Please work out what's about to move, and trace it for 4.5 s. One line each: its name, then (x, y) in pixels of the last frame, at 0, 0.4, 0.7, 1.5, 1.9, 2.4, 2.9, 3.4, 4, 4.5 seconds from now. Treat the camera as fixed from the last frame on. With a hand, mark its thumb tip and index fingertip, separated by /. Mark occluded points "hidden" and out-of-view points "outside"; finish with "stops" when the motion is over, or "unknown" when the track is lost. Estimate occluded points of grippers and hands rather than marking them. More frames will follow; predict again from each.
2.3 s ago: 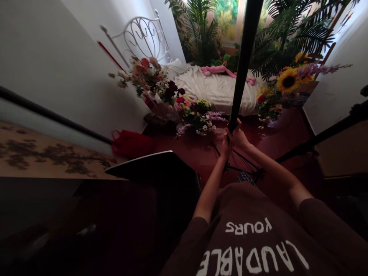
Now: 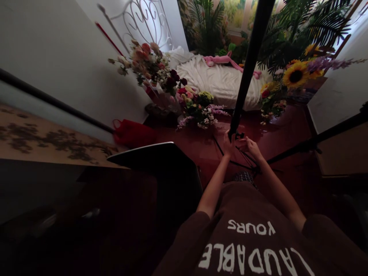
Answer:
black light stand: (304, 145) (304, 145) (304, 145) (318, 135) (320, 136) (325, 133) (318, 136) (317, 136) (314, 137) (307, 145)
left hand: (233, 135)/(231, 131) (250, 144)/(248, 143) (295, 141)/(295, 138) (313, 143)/(313, 140) (313, 143)/(313, 140) (313, 148)/(314, 135) (312, 146)/(312, 139) (313, 145)/(312, 139) (287, 149)/(286, 150) (225, 135)/(226, 135)
right hand: (245, 137)/(240, 142) (283, 148)/(276, 150) (320, 153)/(307, 151) (320, 151)/(318, 152) (352, 108)/outside (320, 125)/(338, 119) (318, 153)/(332, 144) (321, 150)/(327, 146) (316, 152)/(317, 154) (272, 153)/(273, 153)

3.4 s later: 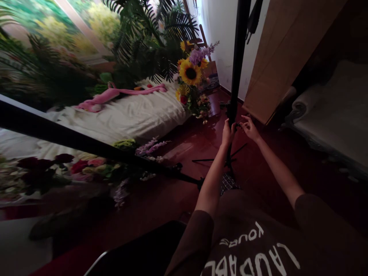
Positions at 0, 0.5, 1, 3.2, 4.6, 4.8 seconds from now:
black light stand: (163, 169) (163, 169) (163, 169) (152, 161) (153, 165) (154, 164)
black light stand: (232, 113) (232, 115) (233, 123) stops
left hand: (234, 123)/(231, 118) (223, 139)/(225, 140) (161, 181)/(166, 176) (170, 169)/(164, 164) (167, 171)/(165, 166) (167, 171)/(165, 166)
right hand: (240, 123)/(241, 117) (241, 125)/(242, 126) (219, 150)/(219, 149) (152, 175)/(159, 172) (173, 164)/(174, 163) (175, 163)/(175, 165)

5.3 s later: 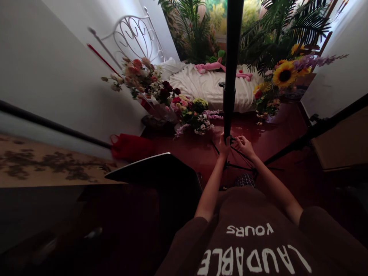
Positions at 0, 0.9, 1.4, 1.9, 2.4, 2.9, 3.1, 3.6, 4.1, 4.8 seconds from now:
black light stand: (301, 142) (301, 142) (301, 142) (308, 133) (308, 133) (308, 133) (312, 132) (314, 130) (317, 129) (311, 131)
left hand: (229, 137)/(227, 133) (228, 145)/(224, 142) (269, 143)/(269, 140) (305, 140)/(304, 135) stops
right hand: (236, 138)/(235, 140) (249, 144)/(245, 151) (298, 149)/(298, 151) (315, 145)/(307, 148) (310, 148)/(311, 147) (334, 123)/(344, 113) (330, 110)/(346, 99) (316, 119)/(310, 123) (360, 90)/(353, 91) (311, 147)/(312, 143)

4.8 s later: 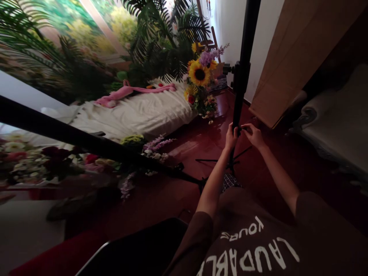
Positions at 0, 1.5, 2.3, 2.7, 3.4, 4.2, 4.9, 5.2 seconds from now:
black light stand: (166, 169) (166, 169) (158, 163) (159, 162) (149, 169) (154, 162) (158, 165) (158, 164)
black light stand: (237, 117) (239, 125) stops
left hand: (236, 127)/(235, 123) (196, 173)/(197, 173) (167, 172)/(168, 167) (167, 171)/(167, 166) (167, 171)/(166, 166) (171, 170)/(164, 163) (167, 173)/(166, 167) (167, 173)/(166, 166)
right hand: (242, 131)/(242, 127) (232, 138)/(234, 139) (177, 159)/(181, 168) (180, 162)/(179, 168) (113, 173)/(104, 135) (147, 174)/(146, 153) (176, 174)/(175, 167) (177, 169)/(175, 162)

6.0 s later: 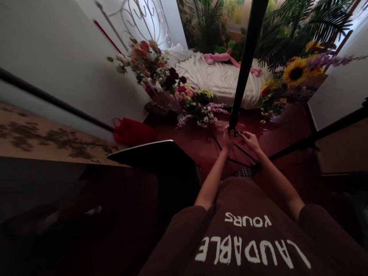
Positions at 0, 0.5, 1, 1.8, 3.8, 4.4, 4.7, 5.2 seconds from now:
black light stand: (306, 142) (306, 142) (312, 138) (321, 133) (322, 131) (318, 134) (317, 135) (313, 136)
left hand: (232, 131)/(231, 127) (247, 146)/(242, 143) unknown
right hand: (239, 134)/(238, 135) (270, 151)/(268, 151) (319, 156)/(320, 153) (315, 144)/(316, 146) unknown

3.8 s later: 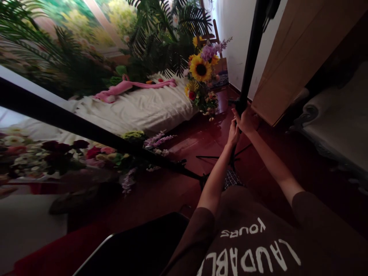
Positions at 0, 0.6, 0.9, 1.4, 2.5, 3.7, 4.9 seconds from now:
black light stand: (171, 165) (171, 165) (171, 165) (171, 165) (162, 157) stops
black light stand: (241, 110) (240, 113) (240, 114) (240, 115) (239, 125) stops
left hand: (239, 122)/(239, 117) (241, 123)/(239, 118) (241, 123)/(239, 118) (229, 142)/(230, 141) (170, 166)/(172, 161) (174, 164)/(165, 158) (172, 164)/(168, 159)

